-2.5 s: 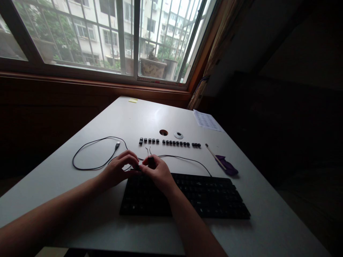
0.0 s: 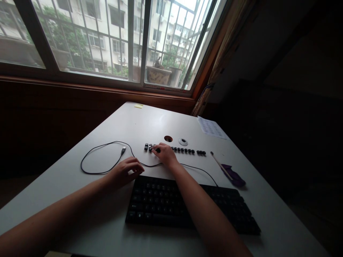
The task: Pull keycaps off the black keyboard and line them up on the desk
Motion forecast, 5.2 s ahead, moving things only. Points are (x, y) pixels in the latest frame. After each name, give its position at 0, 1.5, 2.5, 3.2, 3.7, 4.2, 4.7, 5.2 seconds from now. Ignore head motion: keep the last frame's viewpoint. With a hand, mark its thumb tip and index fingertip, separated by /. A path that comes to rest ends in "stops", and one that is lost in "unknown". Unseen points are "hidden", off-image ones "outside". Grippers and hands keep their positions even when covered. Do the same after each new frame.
wire keycap puller: (158, 150) (162, 144) (155, 173) (153, 176) (153, 176) (157, 175) (160, 168) (161, 166)
left hand: (142, 172)/(144, 173) (142, 172)/(144, 173) (142, 180)/(142, 180) (144, 185)/(145, 182) (148, 187)/(146, 184) (147, 185)/(146, 182) (145, 180)/(148, 174) (147, 184)/(147, 177)
right hand: (153, 151)/(152, 148) (155, 142)/(156, 145) (144, 180)/(148, 180) (146, 183)/(150, 182) (148, 181)/(150, 183) (153, 177)/(153, 179) (153, 169)/(154, 171) (154, 169)/(155, 171)

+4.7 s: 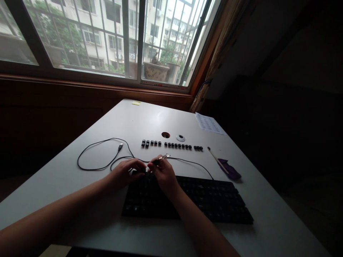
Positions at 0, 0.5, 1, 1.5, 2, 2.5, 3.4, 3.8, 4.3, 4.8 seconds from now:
wire keycap puller: (156, 163) (157, 161) (157, 160) (156, 160) (158, 159) (159, 158) (153, 162) (155, 162) (162, 148) (157, 146)
black keycap: hidden hidden hidden hidden (139, 174) (140, 168) (142, 167) (145, 164) (155, 148) (152, 146)
left hand: (142, 174)/(144, 169) (143, 178)/(144, 171) (142, 176)/(145, 171) (140, 177)/(143, 174) (140, 176)/(142, 173) (139, 171)/(140, 165) (140, 170)/(140, 165) (140, 169)/(141, 161) (142, 176)/(144, 175) (142, 177)/(143, 177)
right hand: (149, 164)/(150, 166) (150, 163)/(152, 166) (150, 163)/(151, 166) (150, 163)/(152, 165) (151, 161)/(152, 165) (153, 159)/(154, 163) (145, 169)/(144, 164) (146, 168)/(145, 164) (156, 150)/(156, 148) (153, 148)/(153, 145)

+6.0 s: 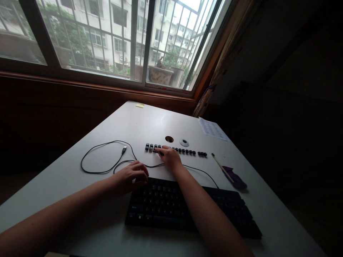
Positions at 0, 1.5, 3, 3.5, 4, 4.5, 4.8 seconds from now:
wire keycap puller: hidden (171, 162) (158, 181) (161, 178) (160, 179) (161, 179) (164, 177)
left hand: (146, 183)/(147, 182) (147, 183)/(147, 183) (145, 189)/(148, 190) (145, 193)/(153, 189) (144, 193)/(155, 189) (145, 193)/(157, 188) (147, 189)/(157, 185)
right hand: (159, 154)/(155, 148) (169, 156)/(169, 161) (153, 185)/(155, 186) (157, 180)/(157, 183) (157, 182)/(156, 186) (159, 182)/(157, 185) (160, 179)/(159, 182)

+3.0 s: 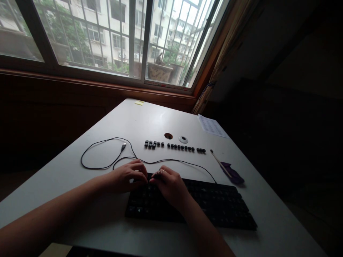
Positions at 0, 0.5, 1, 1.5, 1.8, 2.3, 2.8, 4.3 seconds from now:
wire keycap puller: (157, 176) (159, 173) (159, 174) (160, 174) (163, 172) (166, 168) (172, 167) (168, 170)
left hand: (144, 184)/(147, 184) (144, 188)/(152, 184) (144, 187)/(153, 184) (145, 188)/(156, 183) (147, 184)/(156, 180) (148, 183)/(151, 180) (150, 183)/(152, 179) (141, 162)/(141, 159)
right hand: (152, 180)/(154, 181) (156, 175)/(156, 178) (156, 177)/(155, 180) (158, 177)/(156, 179) (159, 174)/(158, 177) (160, 169)/(160, 171) (167, 167)/(168, 172) (164, 171)/(161, 167)

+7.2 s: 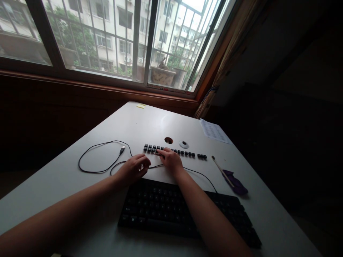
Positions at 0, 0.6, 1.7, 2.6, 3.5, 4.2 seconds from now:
wire keycap puller: hidden hidden (176, 163) (158, 181) (168, 174) (169, 172)
left hand: (146, 167)/(150, 168) (145, 167)/(149, 168) (148, 173)/(150, 173) (151, 179)/(150, 180) (151, 192)/(160, 185) (153, 184)/(158, 182)
right hand: (161, 156)/(156, 150) (161, 156)/(156, 149) (172, 160)/(173, 166) (150, 189)/(155, 188) (160, 177)/(161, 182) (160, 174)/(160, 177)

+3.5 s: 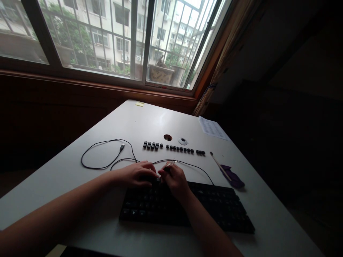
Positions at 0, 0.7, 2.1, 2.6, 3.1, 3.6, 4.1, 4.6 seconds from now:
wire keycap puller: (167, 168) (168, 166) (172, 162) (169, 163) (166, 170) (175, 160) (169, 150) (169, 148)
black keycap: hidden hidden (154, 174) (154, 168) (154, 168) (165, 158) (163, 151) (162, 149)
left hand: (151, 186)/(159, 180) (153, 179)/(157, 176) (152, 177)/(155, 168) (153, 170)/(154, 167) (153, 170)/(151, 165) (147, 168)/(152, 167) (144, 170)/(153, 171) (142, 171)/(151, 173)
right hand: (160, 171)/(161, 177) (160, 168)/(160, 171) (166, 160)/(165, 165) (165, 163)/(162, 166) (156, 171)/(154, 166) (166, 160)/(166, 157) (164, 152)/(163, 149) (164, 150)/(162, 146)

